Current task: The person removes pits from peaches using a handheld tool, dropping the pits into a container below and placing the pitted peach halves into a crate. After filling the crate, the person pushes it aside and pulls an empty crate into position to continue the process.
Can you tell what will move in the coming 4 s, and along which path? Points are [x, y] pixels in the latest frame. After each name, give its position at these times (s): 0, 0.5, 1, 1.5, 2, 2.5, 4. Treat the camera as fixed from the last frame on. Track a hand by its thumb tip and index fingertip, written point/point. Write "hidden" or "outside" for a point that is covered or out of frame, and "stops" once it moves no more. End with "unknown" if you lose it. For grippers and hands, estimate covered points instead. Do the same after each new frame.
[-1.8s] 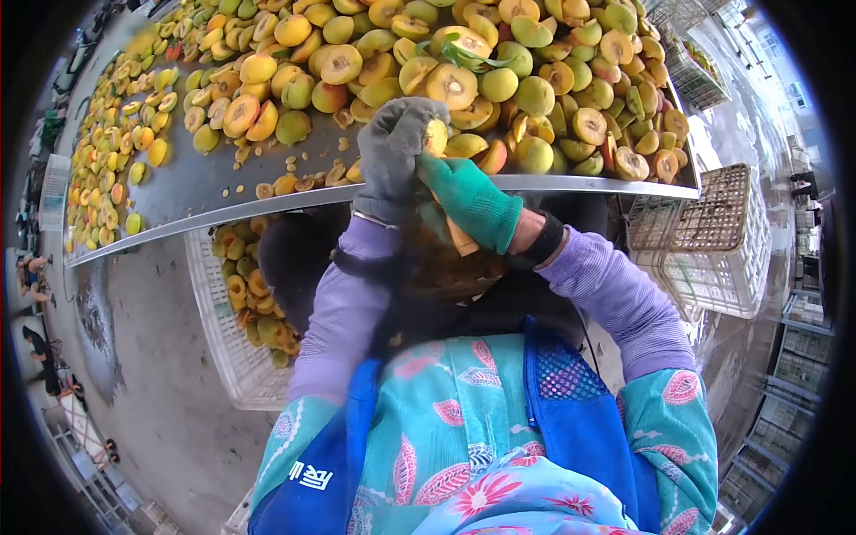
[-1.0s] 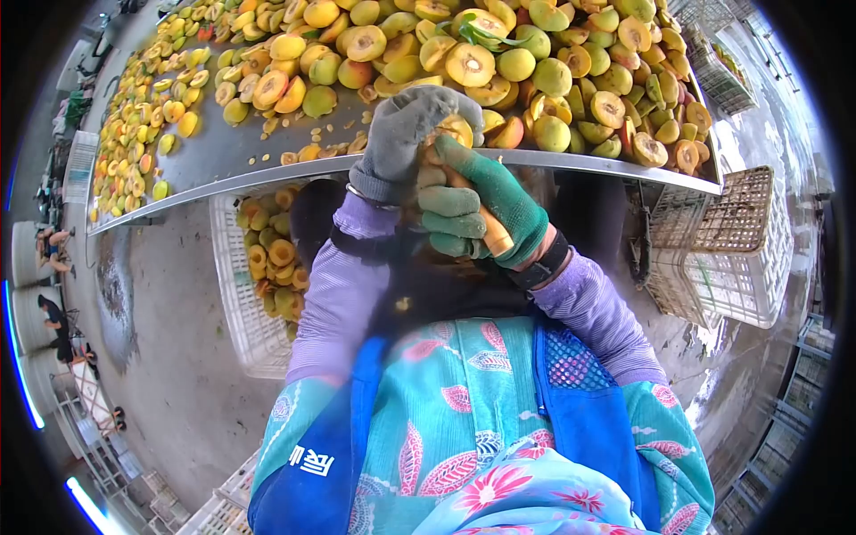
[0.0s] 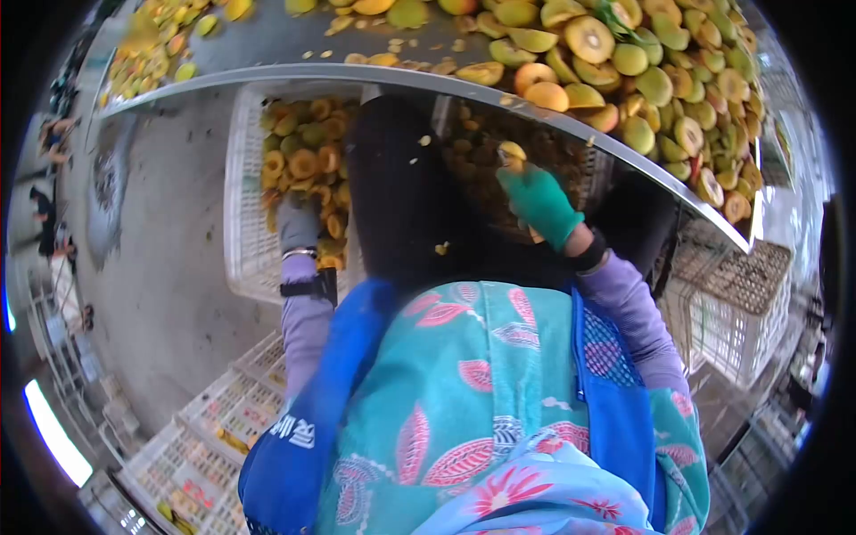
wooden-handled pitting tool: [522, 194] [541, 186] [548, 180] [554, 181] [565, 182] [578, 127] [568, 190]
peach pit with flesh: [511, 154] [535, 162] [555, 160] [553, 158] [545, 169] hidden hidden
yellow-green peach half: [479, 74] [479, 74] [479, 74] [479, 74] [479, 74] [482, 53] [565, 114]
left hand: [317, 190]/[309, 192] [539, 174]/[547, 151] [551, 149]/[554, 125] [546, 165]/[558, 145] [518, 98]/[505, 71] [487, 64]/[472, 48] [590, 76]/[587, 100]
right hand: [499, 178]/[511, 182] [532, 197]/[545, 192] [544, 194]/[556, 193] [547, 195]/[562, 190] [553, 194]/[565, 186] [562, 141]/[569, 138] [570, 136]/[540, 154]

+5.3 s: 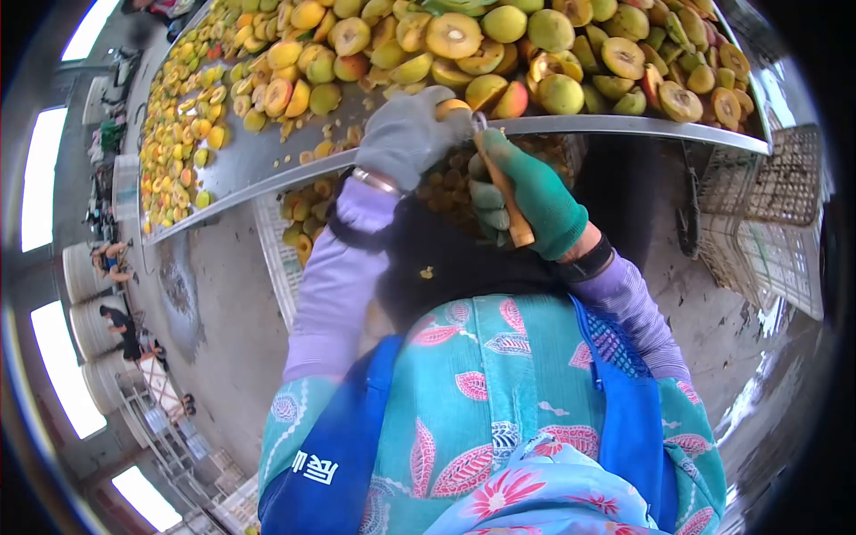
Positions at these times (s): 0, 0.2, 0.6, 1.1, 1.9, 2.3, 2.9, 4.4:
wooden-handled pitting tool: [500, 185] [512, 176] [474, 141] [448, 160] [476, 224] [489, 217] [459, 133] [453, 212]
orange peach half: [452, 110] [449, 114] [422, 118] [424, 136] [447, 134] hidden hidden hidden
orange peach half: [441, 99] [441, 99] [441, 99] [441, 99] [441, 99] [441, 99] [405, 109] [442, 131]
left hand: [445, 113]/[429, 98] [461, 119]/[443, 105] [402, 115]/[417, 96] [405, 110]/[442, 109] [429, 98]/[461, 118] [308, 173]/[312, 178] [418, 116]/[408, 88] [431, 113]/[443, 111]
right hand: [492, 132]/[475, 168] [505, 117]/[491, 145] [462, 143]/[465, 157] [437, 175]/[451, 173] [455, 161]/[441, 206] [468, 172]/[470, 205] [450, 140]/[464, 146] [436, 166]/[430, 189]

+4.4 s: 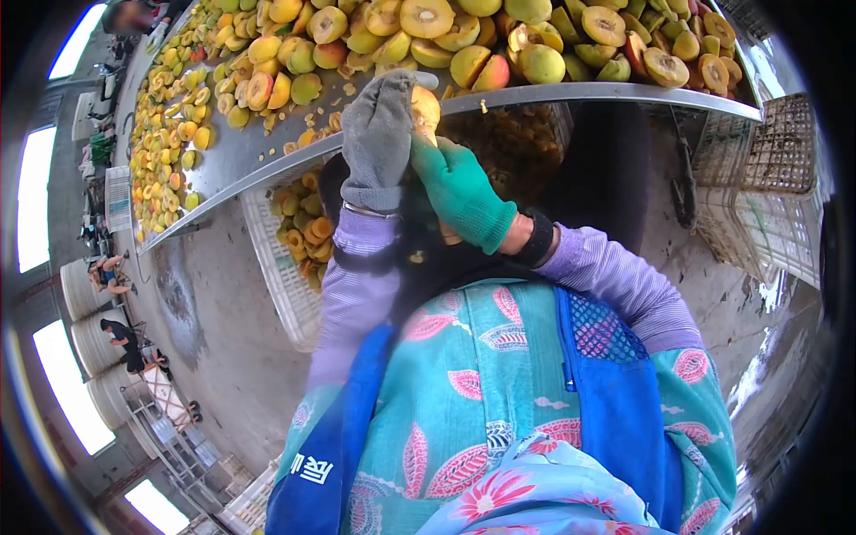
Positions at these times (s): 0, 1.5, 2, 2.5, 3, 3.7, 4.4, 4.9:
wooden-handled pitting tool: [436, 185] [435, 121] [443, 199] [430, 175] [424, 177] [476, 140] [424, 136] [435, 177]
orange peach half: [423, 108] [417, 105] [426, 101] [372, 106] [273, 213] hidden hidden hidden
yellow-green peach half: [393, 49] [393, 49] [393, 49] [393, 49] [393, 49] [368, 53] [397, 102] [418, 92]
left hand: [407, 85]/[420, 84] [423, 96]/[433, 77] [417, 79]/[430, 76] [349, 75]/[392, 75] [254, 190]/[273, 177] [381, 62]/[368, 52] [390, 90]/[402, 78] [419, 59]/[442, 76]
right hand: [415, 138]/[412, 163] [421, 131]/[437, 139] [412, 112]/[406, 148] [399, 116]/[392, 157] [399, 125]/[390, 171] [455, 83]/[448, 112] [401, 134]/[408, 150] [415, 103]/[399, 145]

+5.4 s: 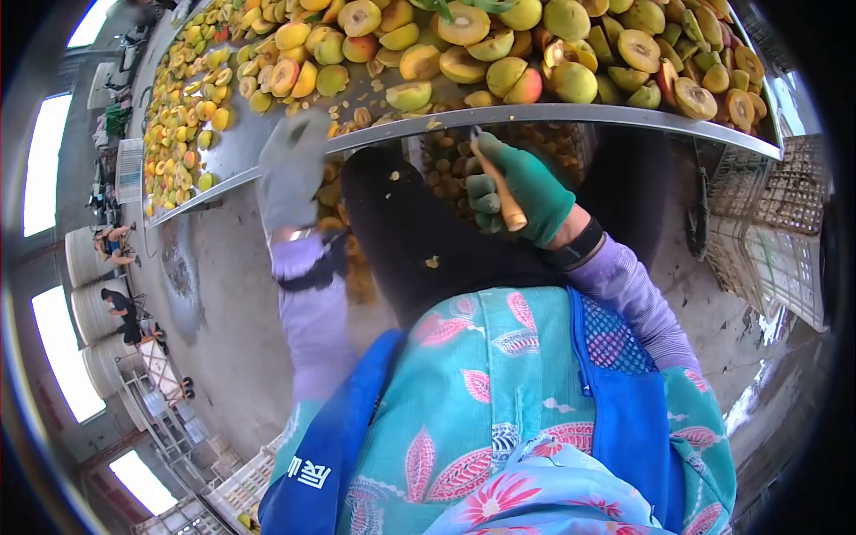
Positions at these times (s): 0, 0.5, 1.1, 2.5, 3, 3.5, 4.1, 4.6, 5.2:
wooden-handled pitting tool: [498, 183] [433, 113] [440, 137] [481, 204] [451, 112] [442, 144] [455, 210] [446, 220] [370, 223]
yellow peach half: [420, 62] [398, 91] [422, 120] hidden hidden hidden hidden hidden hidden
pale green peach half: [409, 95] [409, 95] [409, 95] [409, 95] [416, 101] [432, 123] [438, 108] [434, 114] [334, 162]
left hand: [327, 133]/[317, 127] [386, 94]/[381, 71] [410, 109]/[407, 90] [366, 120]/[358, 110] [428, 130]/[401, 62] [393, 99]/[413, 91] [428, 72]/[439, 76] [429, 77]/[442, 88] [311, 144]/[338, 136]
right hand: [482, 129]/[473, 161] [427, 128]/[452, 127] [426, 147]/[431, 153] [468, 155]/[463, 186] [438, 124]/[450, 134] [426, 153]/[436, 158] [427, 136]/[416, 177] [416, 129]/[400, 169] [360, 169]/[354, 213]

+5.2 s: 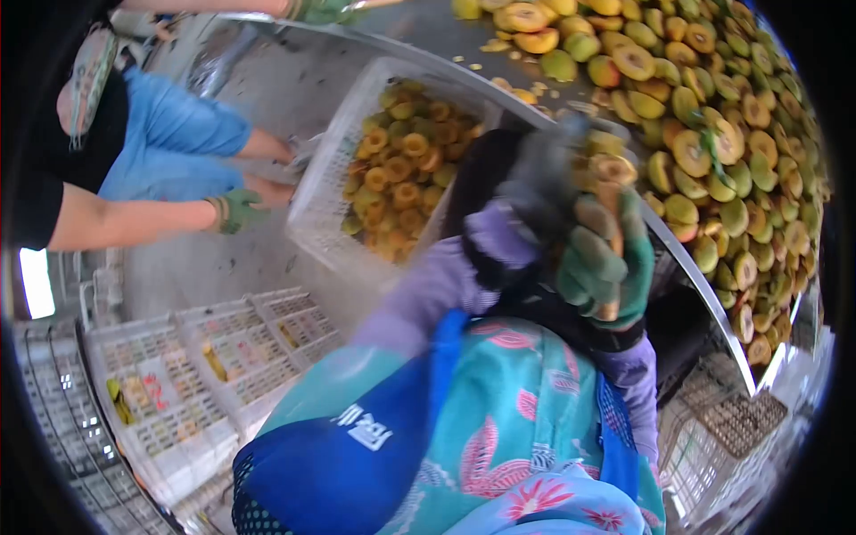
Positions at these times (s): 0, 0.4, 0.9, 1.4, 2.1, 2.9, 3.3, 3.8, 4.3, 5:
wooden-handled pitting tool: [609, 241] [618, 236] [615, 228] [633, 231] [606, 161] [605, 183] [598, 193] [620, 245] [643, 258] [604, 158]
pale green peach half: [602, 158] [397, 139] hidden hidden hidden hidden hidden hidden hidden hidden
large yellow peach half: hidden hidden hidden hidden [592, 122] [611, 159] [605, 169] [629, 173] hidden hidden
orange-yellow peach half: hidden hidden hidden hidden [551, 51] [551, 51] [551, 51] [551, 51] [551, 51] [595, 139]
left hand: [584, 118]/[607, 139] [362, 118]/[403, 117] [424, 101]/[426, 97] [555, 32]/[542, 7] [598, 114]/[598, 98] [616, 126]/[622, 132] [601, 127]/[610, 142] [636, 131]/[640, 157] [487, 88]/[474, 86] [593, 147]/[608, 116]
right hand: [637, 198]/[615, 225] [635, 188]/[612, 213] [632, 186]/[608, 206] [647, 196]/[625, 208] [597, 172]/[607, 179] [600, 187]/[602, 201] [592, 191]/[576, 204] [632, 190]/[614, 220] [660, 221]/[643, 235] [596, 165]/[604, 177]

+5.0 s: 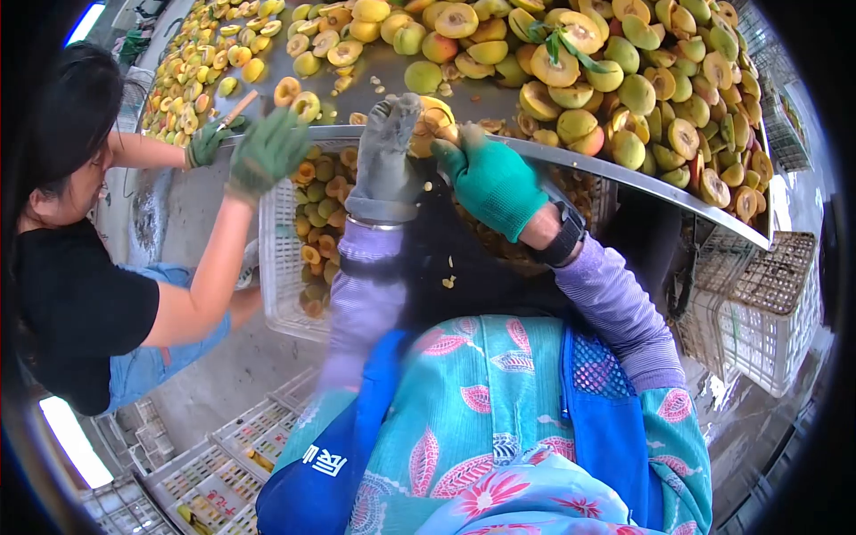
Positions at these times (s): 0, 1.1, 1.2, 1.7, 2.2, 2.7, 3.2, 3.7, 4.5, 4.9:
wooden-handled pitting tool: [448, 135] [486, 218] [484, 208] [483, 194] [447, 197] [413, 203] [403, 170] [434, 133] [328, 137] [341, 167]
orange-yellow peach half: [429, 124] [474, 131] [475, 121] [488, 114] [450, 120] [422, 131] [357, 147] [324, 120] [281, 86] [281, 86]
yellow peach half: hidden hidden hidden hidden hidden hidden hidden hidden [297, 124] [328, 150]
left hand: [430, 133]/[425, 98] [454, 102]/[460, 101] [454, 100]/[464, 95] [468, 77]/[477, 92] [422, 92]/[436, 99] [391, 104]/[406, 103] [302, 139]/[347, 123] [255, 97]/[251, 94] [291, 128]/[297, 114] [300, 149]/[321, 135]
right hand: [439, 148]/[461, 150] [468, 149]/[446, 174] [468, 149]/[442, 172] [482, 125]/[458, 162] [433, 141]/[417, 181] [397, 146]/[391, 183] [395, 115]/[383, 157] [429, 91]/[425, 118] [318, 150]/[335, 152] [333, 180]/[358, 177]

